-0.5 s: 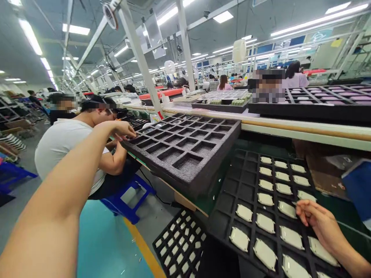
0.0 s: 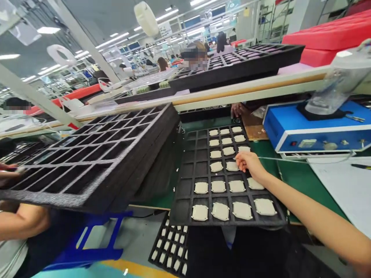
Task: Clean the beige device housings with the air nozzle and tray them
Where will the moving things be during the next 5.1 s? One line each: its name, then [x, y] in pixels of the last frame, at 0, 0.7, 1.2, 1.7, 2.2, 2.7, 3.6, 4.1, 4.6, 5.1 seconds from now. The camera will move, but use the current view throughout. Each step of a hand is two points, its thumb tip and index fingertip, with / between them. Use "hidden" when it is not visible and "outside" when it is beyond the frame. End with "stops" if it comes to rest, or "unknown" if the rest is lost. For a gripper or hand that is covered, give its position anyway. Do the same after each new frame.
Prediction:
air nozzle with clear tube: [246, 158] [245, 160] [241, 161] stops

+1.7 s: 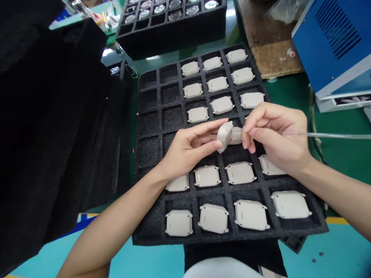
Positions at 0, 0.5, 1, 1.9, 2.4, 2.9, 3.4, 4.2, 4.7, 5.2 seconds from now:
air nozzle with clear tube: [261, 132] [260, 132] [258, 131] [269, 132] [263, 129] [262, 131] stops
right hand: [243, 128]/[248, 135] [241, 128]/[247, 134] [242, 127]/[247, 133] [246, 131]/[247, 135] [252, 134]/[248, 131] stops

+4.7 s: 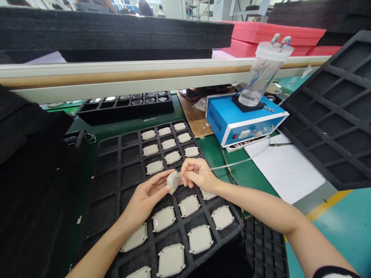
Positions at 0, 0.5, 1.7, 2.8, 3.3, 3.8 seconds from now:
beige device housing: [173, 182] [173, 182] [173, 182] [172, 182] [171, 183] [108, 195]
left hand: [172, 185]/[175, 171] [173, 185]/[175, 171] [172, 185]/[175, 171] [172, 185]/[175, 172] [173, 185]/[175, 171] [104, 189]/[117, 183]

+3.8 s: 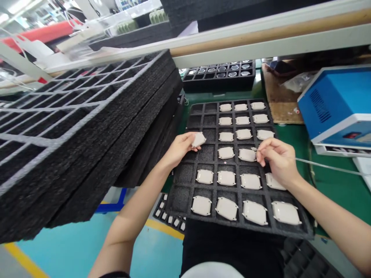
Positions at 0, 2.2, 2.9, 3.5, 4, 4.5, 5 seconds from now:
beige device housing: [198, 140] [208, 151] stops
beige device housing: hidden [213, 223] [248, 149] stops
left hand: [198, 134]/[202, 134] [227, 195]/[229, 179] [248, 150]/[250, 141] [248, 152]/[252, 143] stops

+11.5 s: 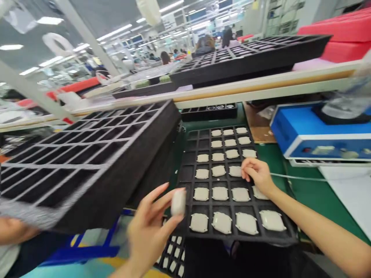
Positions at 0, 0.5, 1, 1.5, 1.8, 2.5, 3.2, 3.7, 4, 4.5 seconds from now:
beige device housing: hidden [230, 166] [222, 166] [228, 170] [230, 171] [233, 169] stops

